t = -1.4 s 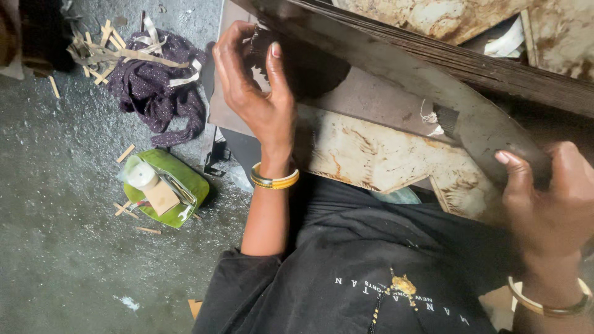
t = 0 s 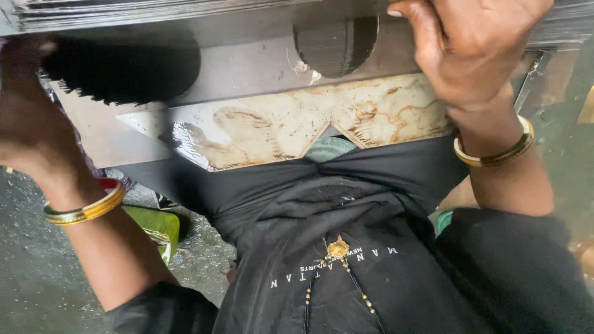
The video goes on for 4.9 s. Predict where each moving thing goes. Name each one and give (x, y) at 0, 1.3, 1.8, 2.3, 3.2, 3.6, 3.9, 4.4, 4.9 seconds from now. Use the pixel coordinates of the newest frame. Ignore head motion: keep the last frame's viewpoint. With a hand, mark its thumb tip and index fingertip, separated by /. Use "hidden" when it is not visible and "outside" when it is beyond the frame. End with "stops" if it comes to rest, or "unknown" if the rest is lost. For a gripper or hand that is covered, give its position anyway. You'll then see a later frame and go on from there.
knife with patterned handle: (529, 80) (529, 80) (522, 109) (519, 127) (456, 48) (433, 82) (429, 79) (473, 74) (521, 68)
thin metal lamination sheet: (251, 23) (253, 35) hidden hidden hidden hidden hidden hidden hidden
left hand: (37, 48)/(34, 36) (82, 62)/(47, 47) unknown
right hand: (420, 21)/(422, 12) (421, 24)/(422, 21) (503, 44)/(550, 40) (541, 89)/(559, 76) (457, 45)/(498, 45) (432, 76)/(457, 84) (430, 75)/(459, 80) outside (576, 98)/outside

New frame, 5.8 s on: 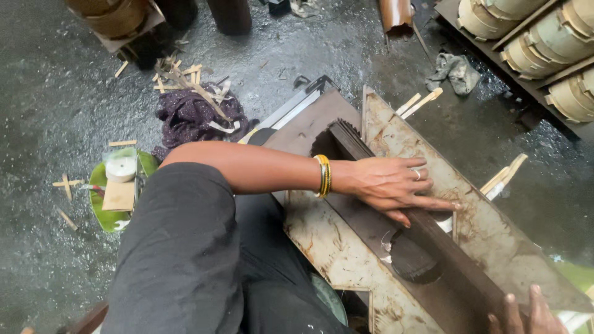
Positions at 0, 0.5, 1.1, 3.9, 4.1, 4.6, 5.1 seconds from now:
thin notched metal lamination sheet: (376, 276) (376, 276) (403, 240) (498, 241) (460, 221) hidden hidden
left hand: (400, 225)/(450, 202) (402, 231)/(444, 197) (387, 249)/(422, 212) (501, 217)/(519, 221) (488, 207)/(509, 210) (468, 202)/(481, 200) (479, 217)/(507, 187)
right hand: (487, 305)/(506, 289) (443, 267)/(480, 251) (413, 267)/(452, 250) unknown

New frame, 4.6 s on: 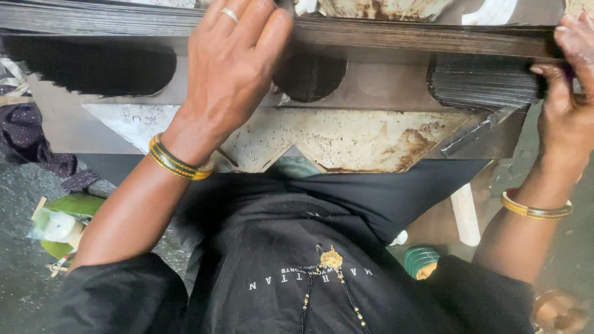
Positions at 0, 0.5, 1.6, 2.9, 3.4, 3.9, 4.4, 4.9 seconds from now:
thin notched metal lamination sheet: (293, 127) (293, 127) (306, 111) (202, 73) (254, 26) (229, 21) (262, 34) hidden
left hand: (270, 45)/(274, 29) (298, 49)/outside (287, 155)/(278, 87) outside unknown
right hand: (540, 63)/(557, 34) (453, 85)/outside (321, 147)/(339, 89) (390, 112)/(394, 108) (370, 66)/(379, 58) (395, 47)/(401, 38) (390, 52)/(408, 46) (386, 67)/outside

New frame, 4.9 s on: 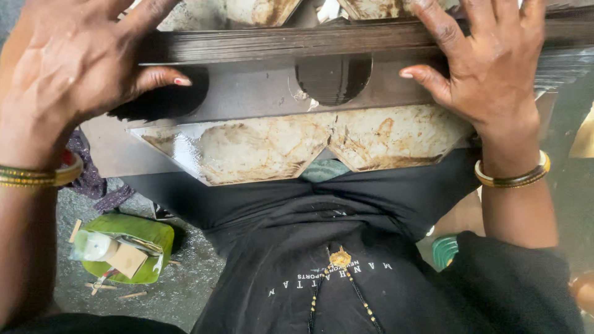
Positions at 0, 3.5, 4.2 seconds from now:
thin notched metal lamination sheet: (328, 130) (356, 66) hidden
right hand: (418, 78)/(434, 12) outside outside

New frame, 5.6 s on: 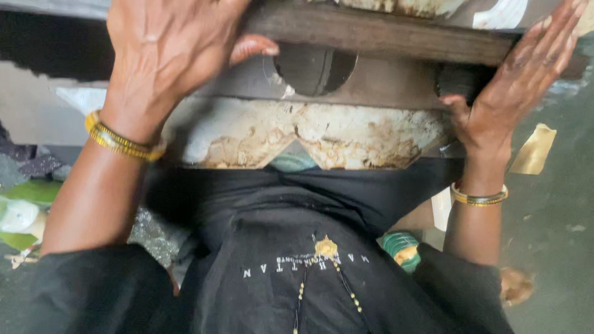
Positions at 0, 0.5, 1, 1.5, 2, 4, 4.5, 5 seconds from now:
thin notched metal lamination sheet: (297, 121) (293, 113) (292, 110) (295, 111) (288, 114) (246, 20) (224, 23) (223, 19)
left hand: (257, 57)/outside (277, 147)/(274, 82) (273, 155)/(261, 88) (272, 156)/(262, 90) (271, 158)/(255, 91) unknown
right hand: (445, 102)/(533, 35) (348, 127)/(383, 75) (313, 151)/(328, 94) (313, 152)/(328, 96) (297, 160)/(322, 91) (314, 64)/(327, 57) (311, 75)/(327, 69) (331, 75)/(347, 70)

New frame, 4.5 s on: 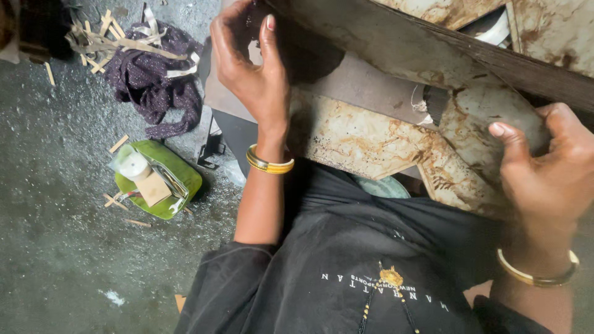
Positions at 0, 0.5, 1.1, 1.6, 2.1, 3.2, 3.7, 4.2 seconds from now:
thin notched metal lamination sheet: (441, 63) (444, 59) (441, 60) (456, 75) (457, 82) hidden hidden hidden
left hand: (269, 18)/(250, 4) (270, 17)/outside (273, 19)/outside (287, 8)/outside (262, 11)/(270, 5) (488, 86)/(509, 77) unknown
right hand: (504, 136)/(527, 137) (524, 143)/(548, 145) (526, 145)/(543, 146) (547, 141)/(573, 142) (553, 141)/(574, 139) (557, 132)/(576, 136) (542, 130)/(585, 121) (576, 168)/(591, 132)

